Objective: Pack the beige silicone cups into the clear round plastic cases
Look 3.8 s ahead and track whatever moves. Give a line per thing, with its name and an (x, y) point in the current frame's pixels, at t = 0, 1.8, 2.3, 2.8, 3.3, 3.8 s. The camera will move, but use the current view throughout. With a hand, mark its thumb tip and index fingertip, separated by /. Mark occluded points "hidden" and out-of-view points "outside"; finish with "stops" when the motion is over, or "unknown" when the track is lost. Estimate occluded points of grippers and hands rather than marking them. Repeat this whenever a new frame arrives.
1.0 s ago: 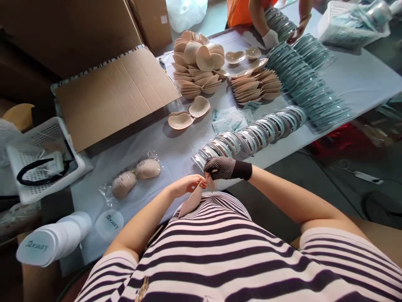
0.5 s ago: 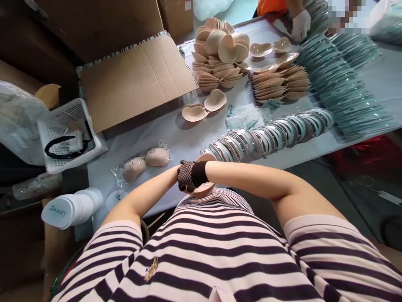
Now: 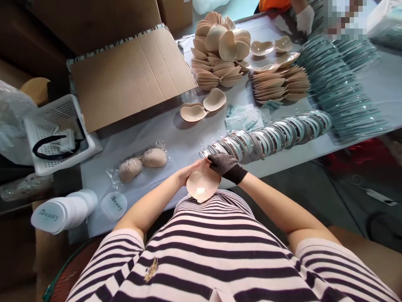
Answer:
pair of beige silicone cups: (203, 182) (196, 166) (210, 171) (223, 177) (222, 175) (233, 179)
left hand: (202, 162)/(210, 169) (193, 164)/(192, 161) unknown
right hand: (208, 164)/(205, 162) (203, 175)/(205, 165) unknown

